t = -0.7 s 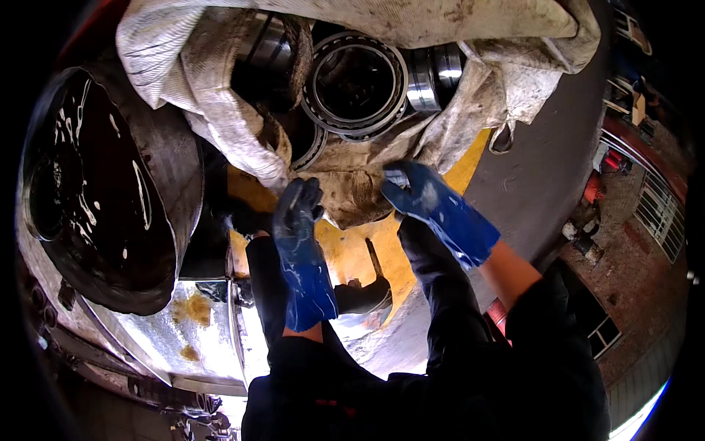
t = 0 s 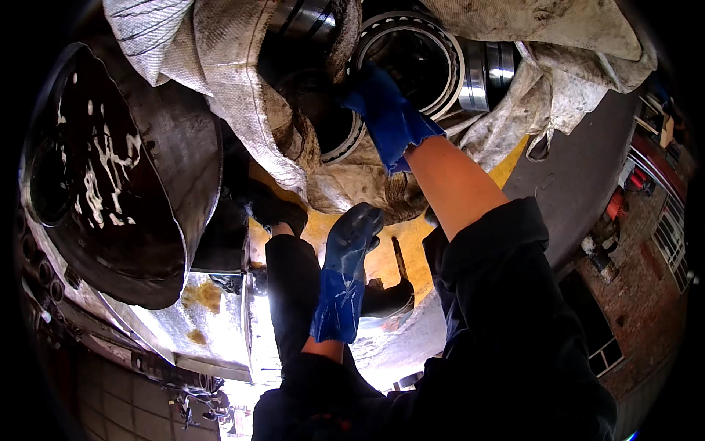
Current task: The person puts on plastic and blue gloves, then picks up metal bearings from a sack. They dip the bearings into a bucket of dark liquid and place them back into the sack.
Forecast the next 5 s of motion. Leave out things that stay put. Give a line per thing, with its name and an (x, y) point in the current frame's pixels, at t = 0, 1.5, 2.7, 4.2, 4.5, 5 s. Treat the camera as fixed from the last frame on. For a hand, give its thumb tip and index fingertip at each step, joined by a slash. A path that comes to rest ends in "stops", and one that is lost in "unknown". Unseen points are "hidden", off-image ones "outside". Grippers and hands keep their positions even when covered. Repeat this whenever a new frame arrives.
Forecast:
large steel roller bearing: (405, 66) (229, 332) (74, 194) (61, 188) stops
steel roller bearing: (323, 117) (323, 117) (323, 117) (323, 117) (323, 117) (341, 142)
left hand: (366, 222)/(366, 207) (245, 198)/(254, 177) (296, 201)/(279, 183) (355, 225)/(353, 214) (354, 230)/(356, 220) (344, 233)/(347, 224)
right hand: (333, 99)/(345, 77) (251, 440)/(293, 380) (63, 207)/(51, 197) (337, 150)/(330, 140) (321, 148)/(320, 145) (333, 158)/(334, 155)

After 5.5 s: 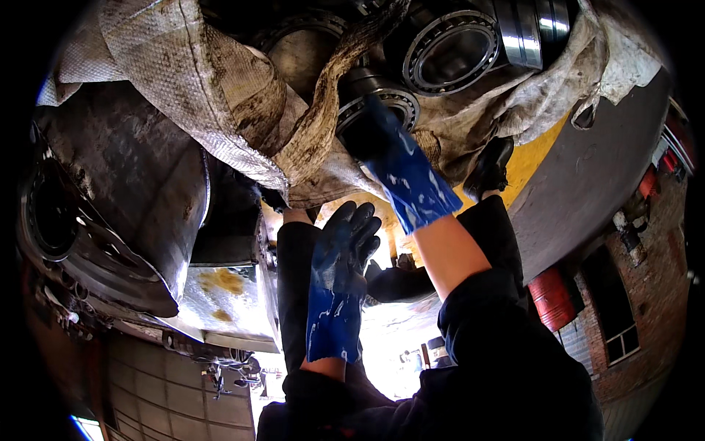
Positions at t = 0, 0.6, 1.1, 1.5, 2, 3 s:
steel roller bearing: (372, 115) (387, 124) (436, 169) (416, 167) (475, 285) (70, 251)
left hand: (343, 222)/(358, 204) (323, 222)/(346, 204) (367, 222)/(370, 199) (386, 213)/(385, 190) (293, 210)/(304, 174) (246, 157)/(274, 134)
right hand: (356, 124)/(358, 118) (350, 120)/(352, 111) (415, 166)/(412, 159) (421, 162)/(414, 154) (485, 265)/(481, 237) (75, 257)/(73, 226)

